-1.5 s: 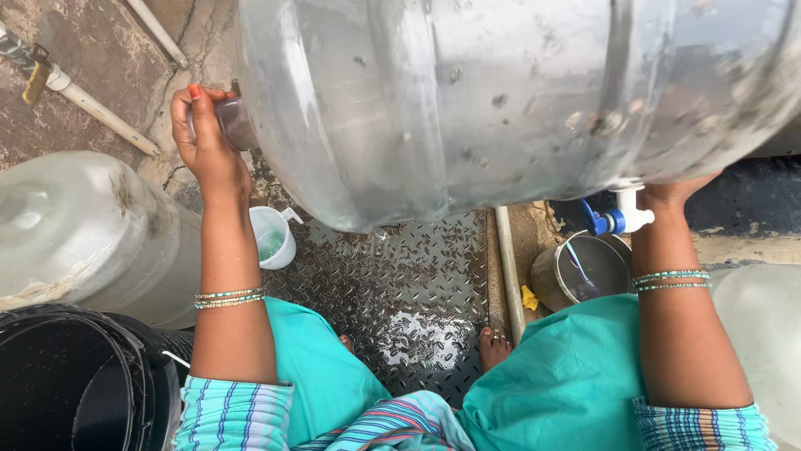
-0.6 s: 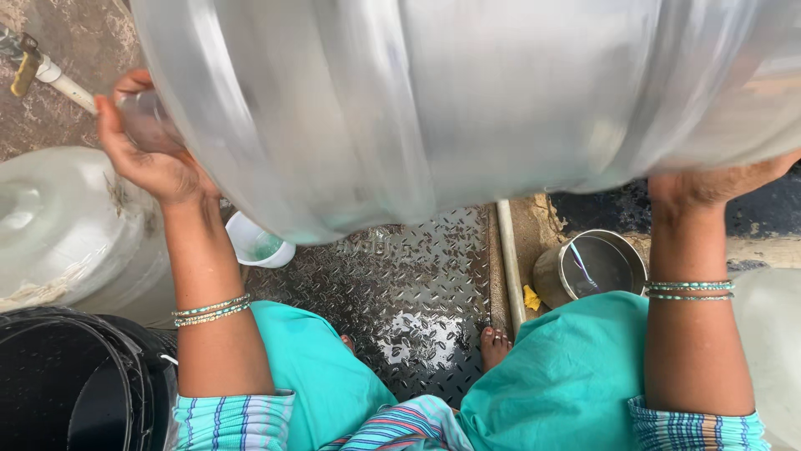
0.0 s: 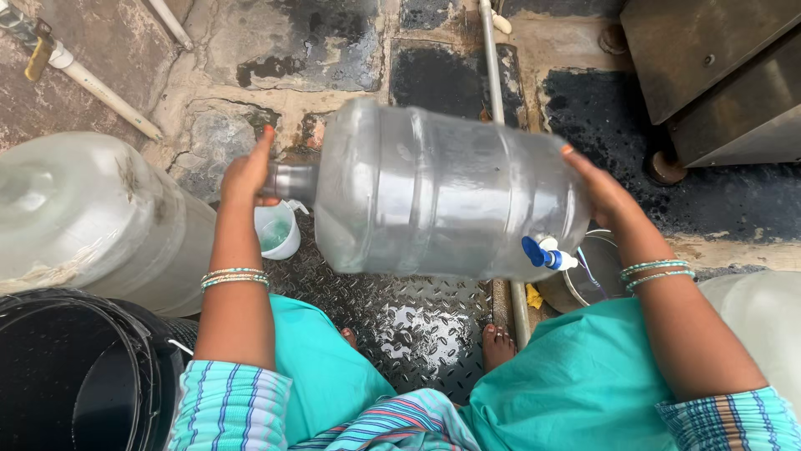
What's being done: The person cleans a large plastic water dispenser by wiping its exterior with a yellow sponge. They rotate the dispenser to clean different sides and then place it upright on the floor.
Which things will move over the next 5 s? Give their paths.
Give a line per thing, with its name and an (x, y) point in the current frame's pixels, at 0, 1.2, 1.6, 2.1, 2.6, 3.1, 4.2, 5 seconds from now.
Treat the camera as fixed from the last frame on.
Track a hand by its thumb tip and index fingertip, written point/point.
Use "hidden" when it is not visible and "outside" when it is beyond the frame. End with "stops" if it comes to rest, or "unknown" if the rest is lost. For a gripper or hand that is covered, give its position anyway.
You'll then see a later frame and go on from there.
large clear water jug with blue tap: (444, 194) (452, 221) (493, 73) (468, 101) (407, 173) (456, 195) (436, 66) (428, 37)
left hand: (267, 129)/(267, 162) (300, 164)/(294, 179) (205, 87)/(196, 71) (161, 108)/(152, 50) (430, 98)/(404, 77) (521, 153)/(496, 101) (236, 99)/(140, 21) (227, 147)/outside
right hand: (568, 150)/(562, 168) (551, 169)/(564, 193) (792, 122)/(737, 73) (701, 122)/(626, 107) (502, 159)/(514, 137) (461, 161)/(489, 106) (628, 94)/(610, 113) (713, 85)/(671, 69)

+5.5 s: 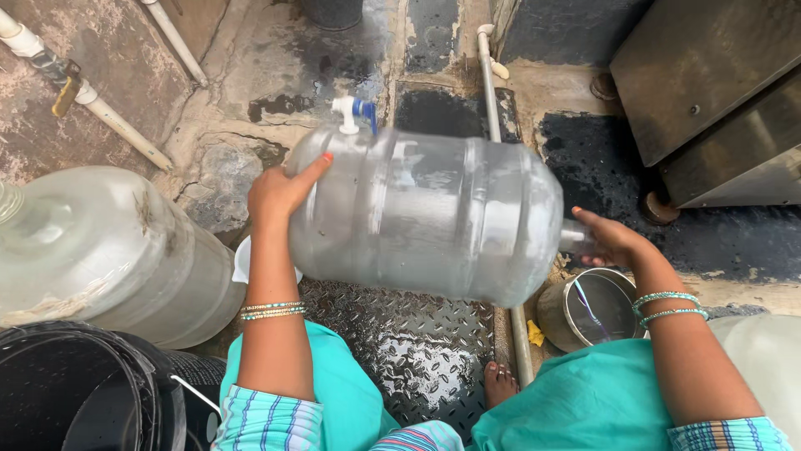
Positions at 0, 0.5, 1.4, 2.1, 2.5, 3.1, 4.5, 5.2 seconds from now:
large clear water jug with blue tap: (423, 215) (429, 128) (450, 112) (447, 200) (475, 131) (474, 220) (444, 230) (448, 237)
left hand: (332, 154)/(286, 170) (214, 203)/(155, 101) (131, 148)/(182, 87) (294, 129)/(295, 145) (273, 137)/(248, 71) (389, 160)/(364, 166) (353, 172)/(312, 183) (362, 185)/(326, 191)
right hand: (579, 209)/(571, 234) (718, 165)/(698, 146) (726, 153)/(704, 138) (627, 174)/(605, 193) (767, 143)/(729, 123) (650, 238)/(636, 248) (609, 202)/(602, 226) (593, 216)/(587, 238)

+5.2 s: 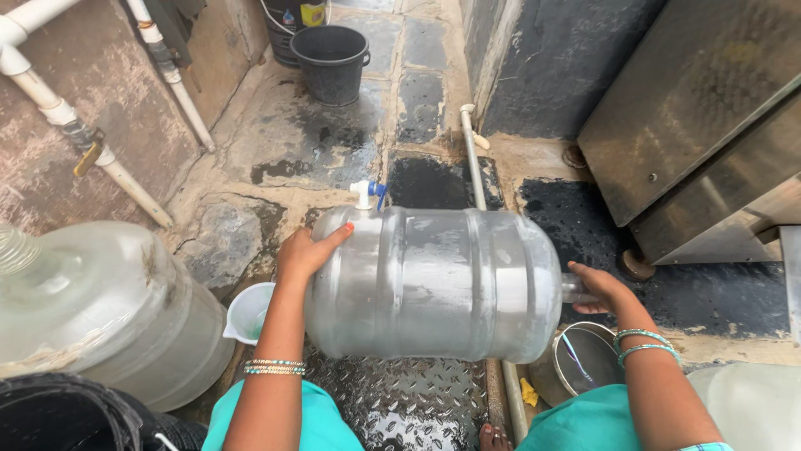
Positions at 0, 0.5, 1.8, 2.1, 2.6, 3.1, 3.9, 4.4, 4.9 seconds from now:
large clear water jug with blue tap: (432, 284) (424, 287) (443, 154) (431, 201) (454, 180) (437, 197) (450, 183) (424, 237) (437, 179)
left hand: (348, 234)/(314, 240) (345, 238)/(318, 247) (252, 216)/(229, 154) (305, 195)/(292, 188) (282, 196)/(283, 163) (302, 200)/(289, 182) (274, 194)/(257, 146) (299, 205)/(286, 190) (220, 206)/(251, 170)
right hand: (569, 263)/(566, 285) (566, 267)/(563, 288) (676, 200)/(657, 195) (604, 225)/(589, 234) (642, 215)/(629, 215) (611, 226)/(591, 235) (678, 206)/(642, 205) (614, 228)/(597, 240) (627, 227)/(607, 217)

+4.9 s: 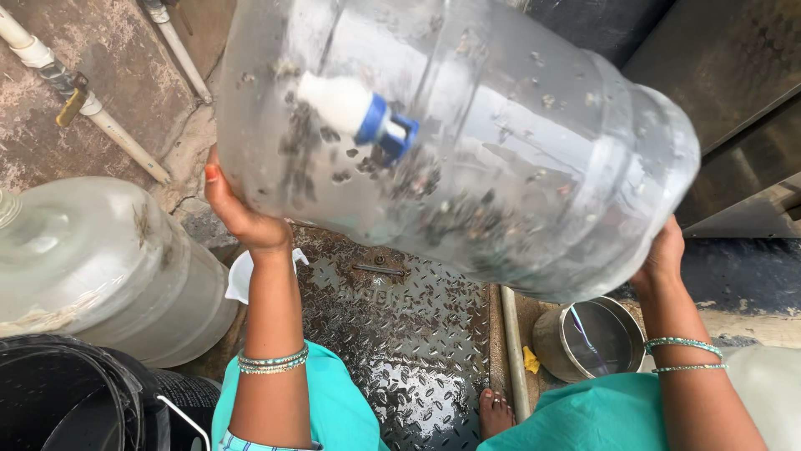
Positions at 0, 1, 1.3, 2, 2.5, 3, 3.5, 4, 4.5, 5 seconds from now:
large clear water jug with blue tap: (451, 144) (426, 222) (422, 225) (419, 224) (427, 226) (418, 228) (452, 177) (463, 174) (453, 129) (460, 190)
left hand: (206, 170)/(242, 129) (291, 160)/(290, 191) (294, 164)/(275, 178) (292, 168)/(286, 183) (308, 175)/(297, 186) (312, 175)/(296, 185) (257, 152)/(266, 136) (295, 168)/(296, 152) (253, 169)/(255, 118) (343, 183)/(323, 171)
right hand: (655, 202)/(633, 190) (586, 229)/(576, 242) (582, 232)/(571, 245) (590, 231)/(577, 247) (594, 232)/(582, 247) (588, 235)/(576, 246) (650, 202)/(630, 208) (646, 199)/(626, 201) (680, 182)/(649, 180) (643, 209)/(623, 220)

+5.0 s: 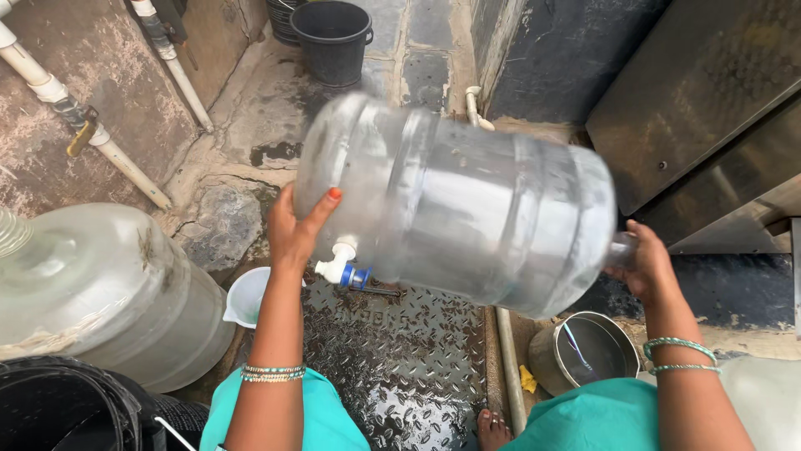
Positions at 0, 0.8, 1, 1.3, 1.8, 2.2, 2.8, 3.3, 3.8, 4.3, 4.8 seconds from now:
large clear water jug with blue tap: (453, 207) (459, 167) (428, 240) (456, 275) (453, 268) (498, 144) (471, 257) (501, 153) (455, 258) (460, 258) (466, 260)
left hand: (338, 201)/(319, 190) (286, 209)/(284, 148) (321, 206)/(297, 200) (364, 223)/(337, 229) (376, 217)/(351, 224) (274, 194)/(298, 143) (369, 225)/(339, 237) (322, 208)/(293, 142) (355, 217)/(328, 235) (364, 222)/(323, 226) (368, 224)/(328, 230)
right hand: (632, 223)/(613, 234) (642, 209)/(616, 207) (600, 233)/(579, 249) (622, 243)/(604, 275) (631, 270)/(618, 301) (757, 226)/(740, 220) (656, 239)/(637, 254) (730, 223)/(708, 211) (642, 234)/(624, 243) (634, 243)/(617, 253) (636, 244)/(617, 255)

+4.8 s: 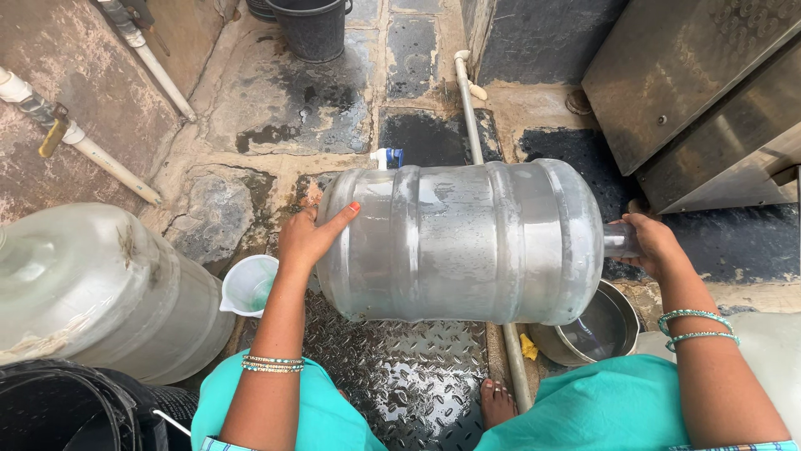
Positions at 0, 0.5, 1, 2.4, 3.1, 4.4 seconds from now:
left hand: (357, 212)/(317, 221) (357, 213)/(318, 222) (358, 213)/(324, 226) (358, 213)/(329, 231) stops

